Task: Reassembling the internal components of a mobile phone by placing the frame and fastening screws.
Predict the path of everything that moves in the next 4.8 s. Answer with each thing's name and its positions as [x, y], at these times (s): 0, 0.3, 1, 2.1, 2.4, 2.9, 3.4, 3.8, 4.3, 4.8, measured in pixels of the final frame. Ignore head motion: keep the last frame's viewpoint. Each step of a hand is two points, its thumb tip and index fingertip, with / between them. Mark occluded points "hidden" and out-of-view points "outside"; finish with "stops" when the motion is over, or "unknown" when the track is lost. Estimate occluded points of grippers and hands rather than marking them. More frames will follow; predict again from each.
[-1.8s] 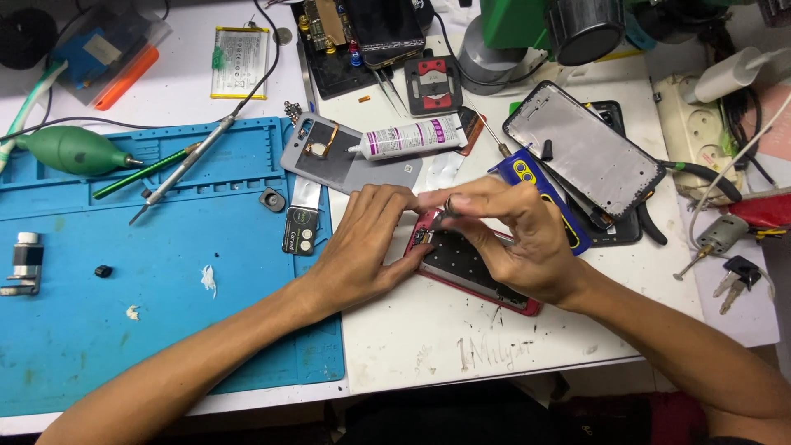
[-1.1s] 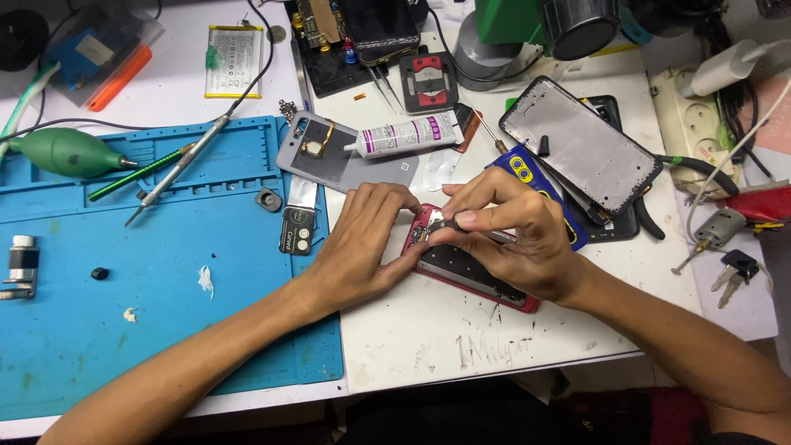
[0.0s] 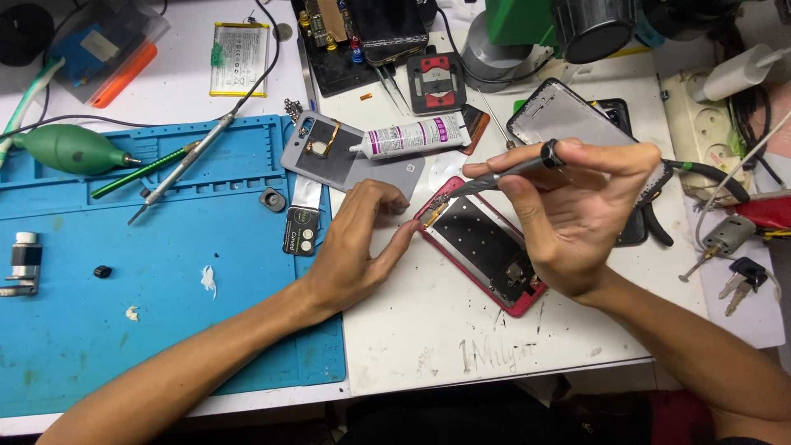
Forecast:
dark gray precision screwdriver: [499, 177] [470, 190] [463, 200] [489, 207] [485, 211] [473, 195] [465, 194] [460, 210] stops
left hand: [415, 223]/[404, 208] [422, 234]/[409, 217] [416, 229]/[407, 222] [403, 211]/[410, 215] [405, 214]/[409, 218] [402, 215]/[410, 202] [405, 217]/[412, 208] [409, 223]/[421, 217] [410, 228]/[423, 223] [409, 224]/[422, 225]
right hand: [510, 181]/[572, 162] [482, 190]/[526, 165] [471, 206]/[516, 179] [493, 210]/[507, 182] [481, 208]/[513, 198] [484, 204]/[508, 188] [474, 202]/[488, 187] [460, 227]/[498, 206] [461, 221]/[488, 211] [452, 231]/[487, 214]

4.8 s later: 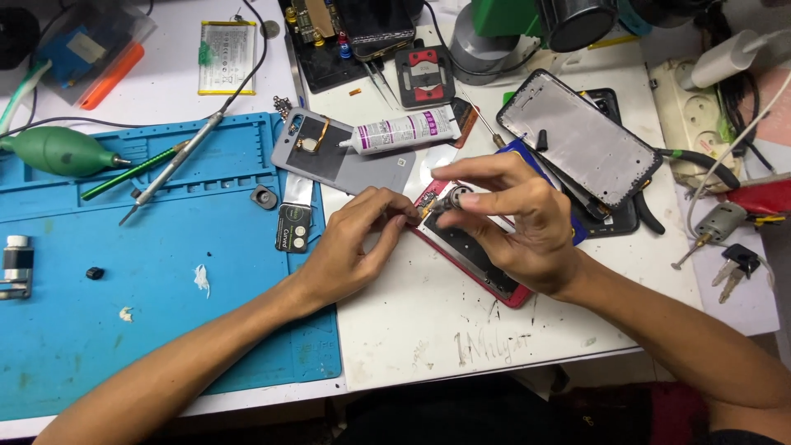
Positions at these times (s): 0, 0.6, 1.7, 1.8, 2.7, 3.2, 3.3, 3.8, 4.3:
dark gray precision screwdriver: [446, 204] [451, 179] [478, 199] [469, 205] [464, 215] [452, 209] [448, 209] [452, 207] [466, 209]
left hand: [401, 218]/[414, 218] [404, 220]/[415, 214] [404, 219]/[407, 208] [405, 220]/[407, 209] [400, 212]/[404, 212] [394, 209]/[406, 198] [387, 205]/[404, 197] [415, 228]/[413, 218] [404, 215]/[414, 214]
right hand: [443, 222]/[476, 203] [452, 200]/[479, 165] [474, 203]/[460, 197] [474, 209]/[472, 196] [472, 220]/[511, 193] [464, 215]/[475, 197] [459, 217]/[468, 199] [461, 215]/[476, 194] [482, 209]/[493, 194]

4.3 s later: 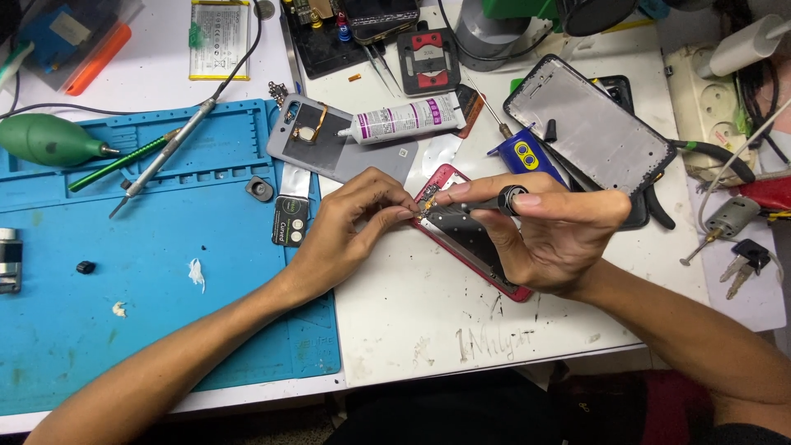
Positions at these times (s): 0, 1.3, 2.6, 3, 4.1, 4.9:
dark gray precision screwdriver: [472, 205] [450, 219] [434, 220] [436, 195] [492, 193] [474, 202]
left hand: [406, 209]/[416, 208] [392, 201]/[410, 194] [400, 209]/[418, 199] [410, 221]/[416, 214] [397, 206]/[392, 196] [393, 202]/[385, 193]
right hand: [489, 206]/[502, 190] [438, 256]/[479, 219] [440, 231]/[448, 221] [447, 211]/[463, 185] [499, 198]/[534, 180] [491, 210]/[479, 202]

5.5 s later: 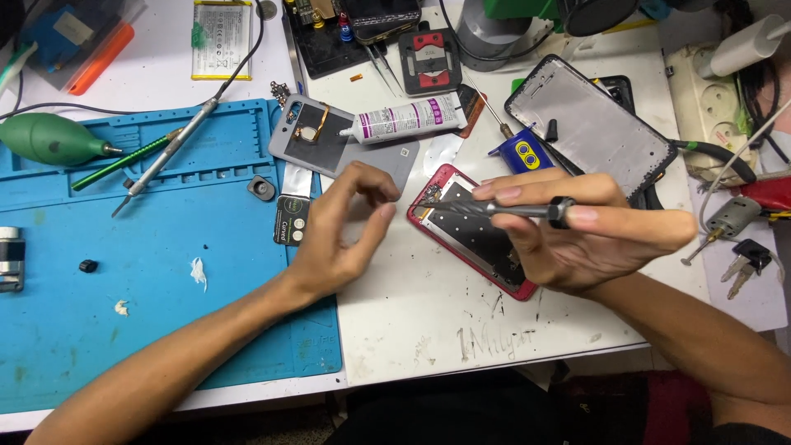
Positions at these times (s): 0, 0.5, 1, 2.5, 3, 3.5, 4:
red phone body: [472, 232] [474, 233] [427, 232] [421, 220] [420, 220] [414, 221] [412, 217]
dark gray precision screwdriver: [497, 210] [530, 183] [504, 173] [464, 160] [464, 159] [459, 171] [469, 165]
left hand: [388, 204]/[392, 197] [453, 274]/[430, 241] [448, 268]/[417, 227] [439, 252]/[422, 199] [439, 251]/[422, 198] [438, 252]/[422, 200] [420, 225]/[403, 195]
right hand: [504, 213]/[516, 213] [545, 174]/[643, 174] [512, 171]/[560, 163] [464, 170]/[490, 146] [476, 170]/[492, 155] [470, 176]/[491, 165] [481, 166]/[520, 133]

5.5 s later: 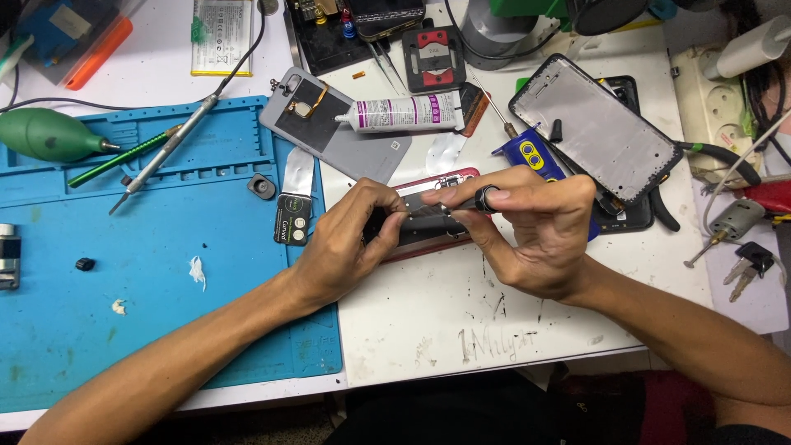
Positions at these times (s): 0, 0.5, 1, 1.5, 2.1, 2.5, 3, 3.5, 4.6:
red phone body: [418, 218] [420, 217] [419, 216] [418, 217] [416, 215] [418, 212] [399, 192] stops
dark gray precision screwdriver: [455, 205] [481, 183] [486, 193] [475, 210] [460, 225] [520, 195] [479, 182] [483, 162] [495, 141]
left hand: [401, 215]/[397, 209] [391, 209]/[388, 211] [399, 208]/[397, 207] [406, 218]/[404, 215] [420, 233]/[410, 217] [432, 249]/[421, 204] [418, 230]/[434, 200] [418, 227]/[424, 205] [420, 229]/[424, 205]
right hand: [461, 219]/[490, 193] [487, 196]/[532, 169] [499, 196]/[585, 184] [489, 218]/[544, 201] [465, 231]/[519, 220] [527, 188]/[603, 195] [486, 189]/[507, 170] [508, 146]/[546, 121] [522, 111]/[550, 89]

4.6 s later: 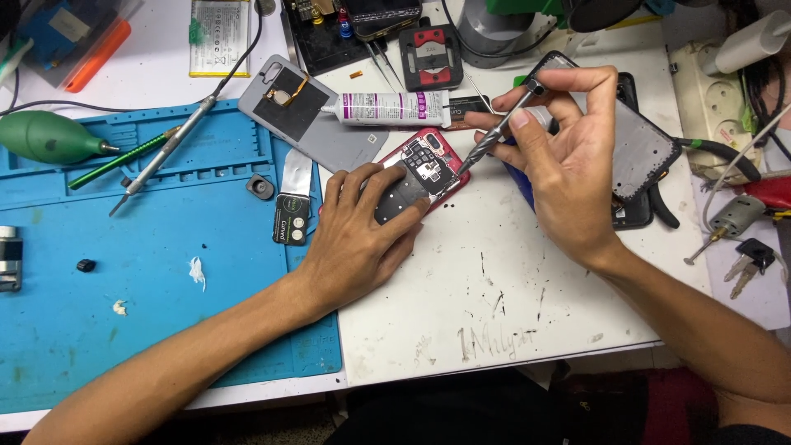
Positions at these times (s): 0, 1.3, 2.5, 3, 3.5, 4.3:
dark gray precision screwdriver: [491, 138] [478, 171] [464, 209] [457, 215] [474, 196] [475, 178]
left hand: [418, 227]/[421, 204] [411, 214]/[405, 204] [417, 221]/[401, 209] [415, 219]/[399, 212] [430, 230]/[420, 186] [424, 225]/[429, 195]
right hand: [517, 108]/[545, 86] [503, 166]/[549, 139] [474, 215]/[518, 199] [467, 222]/[490, 211] [483, 204]/[504, 194] [463, 188]/[512, 174]

